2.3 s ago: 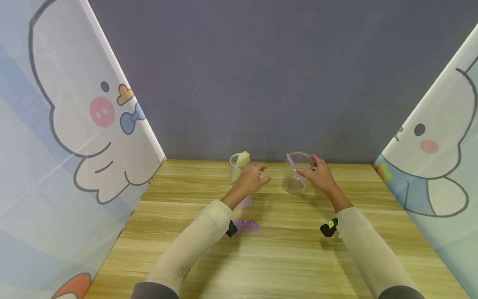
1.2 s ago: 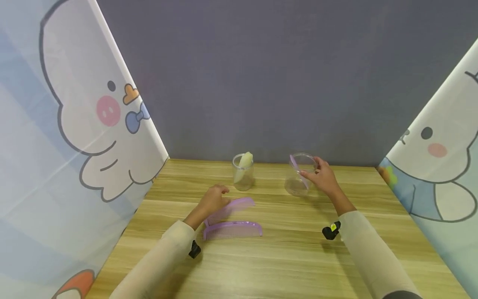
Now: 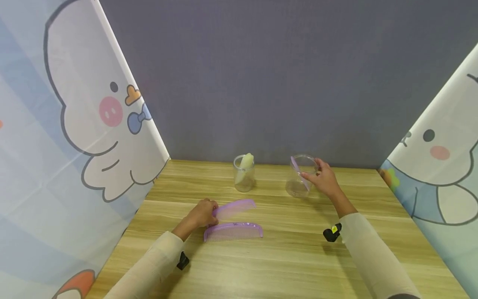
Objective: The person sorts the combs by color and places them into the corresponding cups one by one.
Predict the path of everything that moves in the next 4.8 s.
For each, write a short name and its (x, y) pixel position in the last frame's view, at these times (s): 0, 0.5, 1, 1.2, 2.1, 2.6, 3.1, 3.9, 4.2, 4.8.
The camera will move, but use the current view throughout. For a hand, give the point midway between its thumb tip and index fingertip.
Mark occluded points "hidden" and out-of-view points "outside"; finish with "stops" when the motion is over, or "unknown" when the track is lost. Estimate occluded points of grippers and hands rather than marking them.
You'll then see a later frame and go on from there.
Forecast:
light purple fine-tooth comb: (232, 208) (232, 208) (233, 206) (233, 205) (239, 200) (242, 196) (249, 187) (258, 172) (262, 169) (270, 165)
left hand: (215, 221) (209, 223) (210, 216) (211, 214) (219, 207) (224, 200) (229, 193) (240, 179) (244, 174) (253, 170)

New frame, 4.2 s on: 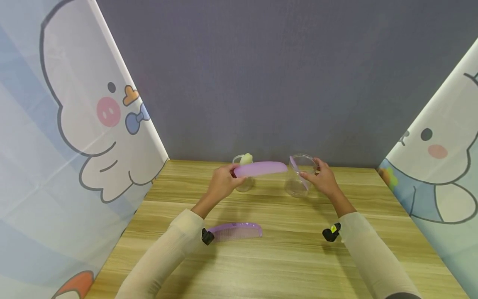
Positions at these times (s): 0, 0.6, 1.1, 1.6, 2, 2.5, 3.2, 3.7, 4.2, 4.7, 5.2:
light purple fine-tooth comb: (261, 169) (268, 165) (275, 164) (281, 161) (289, 161) (298, 172) stops
left hand: (243, 174) (252, 170) (259, 166) (268, 158) (276, 153) (282, 162) (268, 182) (254, 192) (240, 201) (227, 215) (221, 228)

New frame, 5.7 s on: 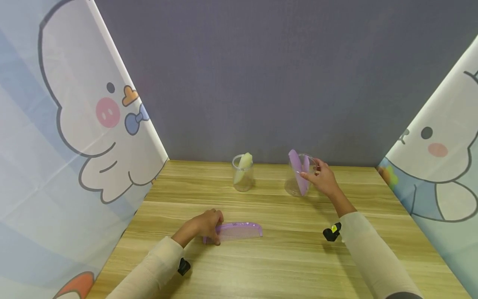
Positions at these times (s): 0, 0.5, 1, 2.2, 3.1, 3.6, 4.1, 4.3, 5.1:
purple wide-tooth comb: (233, 231) (233, 230) (236, 225) (241, 215) (249, 203) (254, 190) (258, 176) (261, 173) (273, 160)
left hand: (218, 239) (213, 238) (217, 231) (219, 218) (233, 203) (238, 190) (241, 176) (243, 172) (258, 159)

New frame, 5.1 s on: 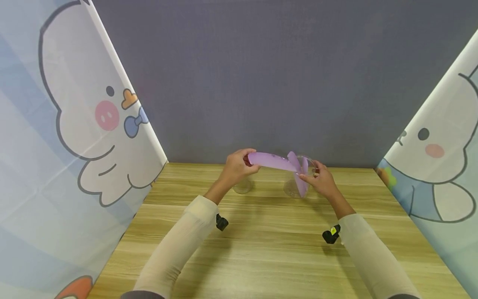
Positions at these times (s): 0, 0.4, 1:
purple wide-tooth comb: (273, 161) (279, 160) (293, 164)

